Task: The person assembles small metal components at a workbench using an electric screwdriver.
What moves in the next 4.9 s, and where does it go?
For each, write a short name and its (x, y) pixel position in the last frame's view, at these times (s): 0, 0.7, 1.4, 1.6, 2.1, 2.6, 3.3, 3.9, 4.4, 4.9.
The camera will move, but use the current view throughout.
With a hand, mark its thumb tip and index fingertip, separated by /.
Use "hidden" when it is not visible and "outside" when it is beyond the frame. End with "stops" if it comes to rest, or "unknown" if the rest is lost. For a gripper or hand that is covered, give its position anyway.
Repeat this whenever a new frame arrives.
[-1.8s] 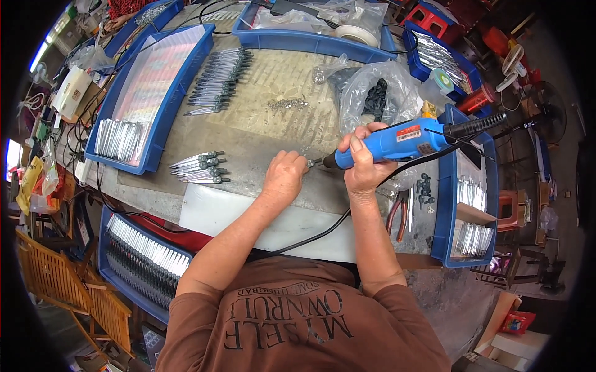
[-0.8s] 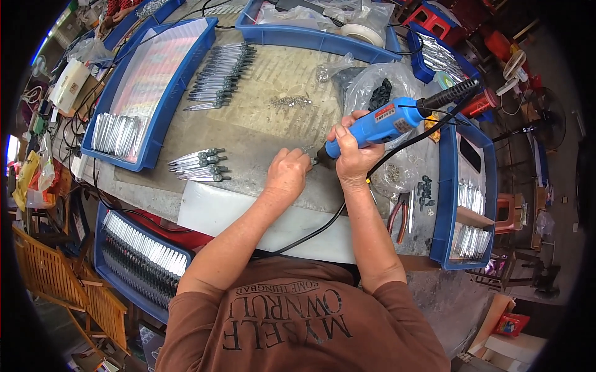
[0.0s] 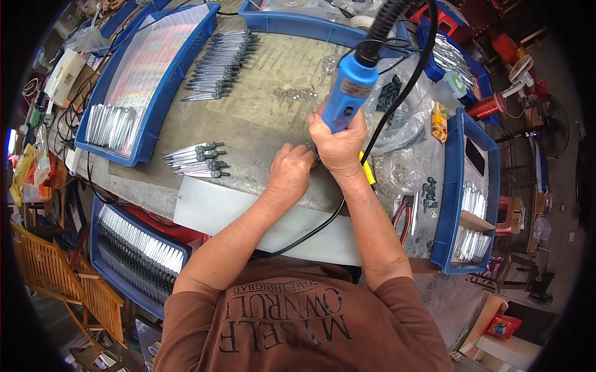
blue electric screwdriver: (348, 91) (418, 154) (419, 143) (416, 140) (421, 139) (419, 139) (418, 138) (416, 145) stops
silver drawing compass with dark head: (313, 153) (315, 154) (178, 260) (168, 269) (132, 268) (145, 238) (151, 240) hidden hidden hidden
left hand: (310, 163)/(310, 164) (304, 162)/(302, 157) (184, 264)/(182, 253) (173, 274)/(170, 267) (136, 265)/(134, 267) (139, 238)/(137, 240) (149, 243)/(144, 245) (143, 245)/(137, 246) (213, 170)/(213, 161) (214, 168)/(217, 155)
right hand: (315, 116)/(328, 101) (398, 144)/(407, 128) (400, 131)/(406, 119) (400, 129)/(406, 117) (410, 127)/(413, 115) (409, 126)/(413, 116) (410, 126)/(413, 117) (409, 134)/(414, 122) (404, 135)/(412, 123) (404, 132)/(410, 121)

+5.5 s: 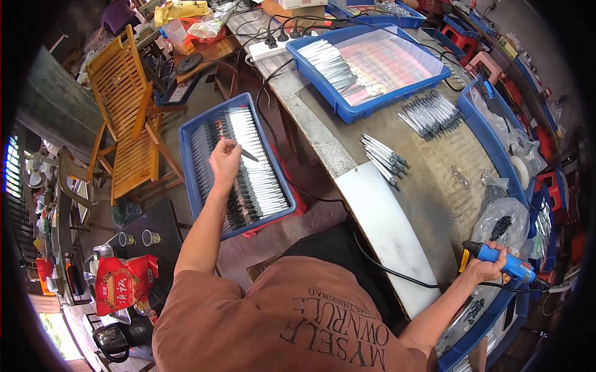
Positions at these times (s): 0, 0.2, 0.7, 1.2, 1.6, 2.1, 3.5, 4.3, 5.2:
silver drawing compass with dark head: (245, 153) (250, 156) (249, 165) (248, 166) hidden hidden hidden hidden hidden
silver drawing compass with dark head: hidden hidden hidden hidden hidden hidden (424, 176) (427, 176) (274, 159)
left hand: (241, 146)/(239, 144) (243, 150)/(241, 150) (244, 161)/(241, 160) (243, 164)/(239, 163) (246, 160)/(241, 157) (370, 155)/(374, 148) (391, 150)/(396, 145) (430, 173)/(434, 163) (264, 147)/(260, 146)

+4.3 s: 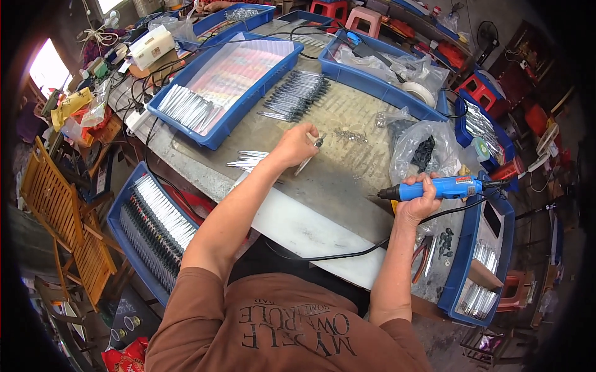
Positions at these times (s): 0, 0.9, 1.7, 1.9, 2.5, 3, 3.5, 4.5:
silver drawing compass with dark head: (309, 155) (170, 214) (167, 222) (166, 219) (170, 218) (169, 220) hidden hidden
left hand: (314, 149)/(315, 138) (160, 207)/(159, 208) (161, 219)/(160, 220) (161, 218)/(160, 219) (167, 219)/(165, 221) (166, 221)/(163, 220) (164, 224)/(161, 222) (260, 164)/(262, 156)
right hand: (428, 178)/(434, 172) (436, 175)/(438, 168) (438, 172)/(438, 166) (438, 171)/(437, 167) (437, 171)/(437, 167) (438, 172)/(437, 167) (438, 173)/(437, 167) (431, 177)/(435, 171)

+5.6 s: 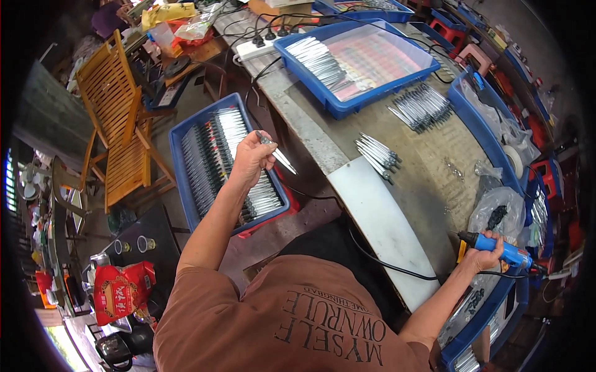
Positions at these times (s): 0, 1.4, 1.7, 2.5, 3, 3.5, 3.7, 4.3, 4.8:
silver drawing compass with dark head: (277, 154) (241, 153) (241, 156) (240, 158) (239, 157) hidden hidden hidden hidden
silver drawing compass with dark head: hidden hidden hidden hidden hidden hidden hidden (383, 151) (372, 136)
left hand: (275, 144)/(270, 137) (240, 150)/(233, 153) (240, 156)/(232, 155) (234, 157)/(231, 154) (233, 157)/(230, 154) (235, 153)/(230, 146) (274, 147)/(273, 137) (385, 154)/(391, 146) (378, 123)/(378, 108)

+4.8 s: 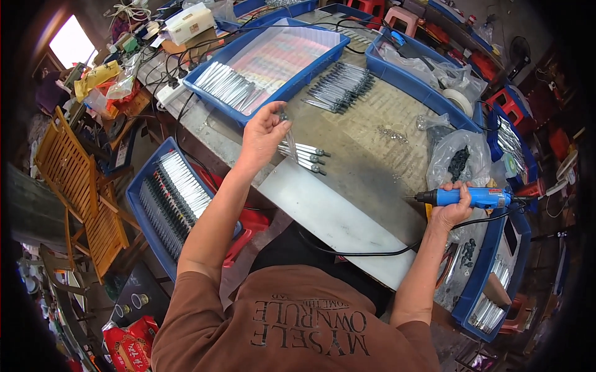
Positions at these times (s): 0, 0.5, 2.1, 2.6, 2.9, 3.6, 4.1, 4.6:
silver drawing compass with dark head: (289, 137) (240, 176) (190, 188) (190, 193) hidden hidden hidden hidden
silver drawing compass with dark head: hidden hidden hidden hidden hidden hidden (317, 126) (260, 158)
left hand: (289, 123)/(286, 108) (233, 164)/(229, 156) (183, 187)/(183, 188) (184, 195)/(181, 195) (180, 190)/(177, 190) (315, 150)/(318, 142) (313, 134)/(316, 127) (259, 145)/(255, 130)

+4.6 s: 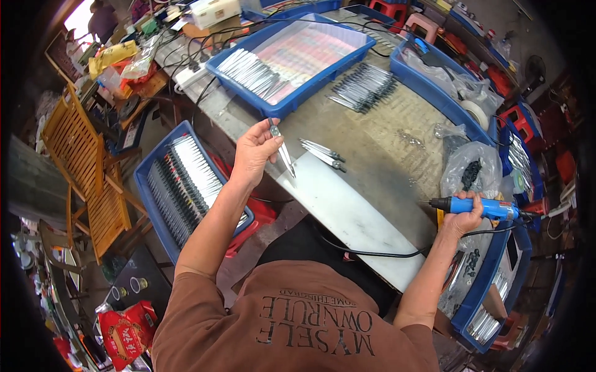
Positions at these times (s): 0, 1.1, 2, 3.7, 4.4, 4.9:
silver drawing compass with dark head: (282, 149) (194, 183) (200, 172) hidden hidden hidden
silver drawing compass with dark head: hidden hidden hidden (332, 156) (238, 155) (202, 180)
left hand: (282, 136)/(279, 120) (187, 181)/(185, 180) (194, 171)/(193, 171) (330, 155)/(331, 148) (242, 148)/(237, 132) (199, 172)/(197, 162)

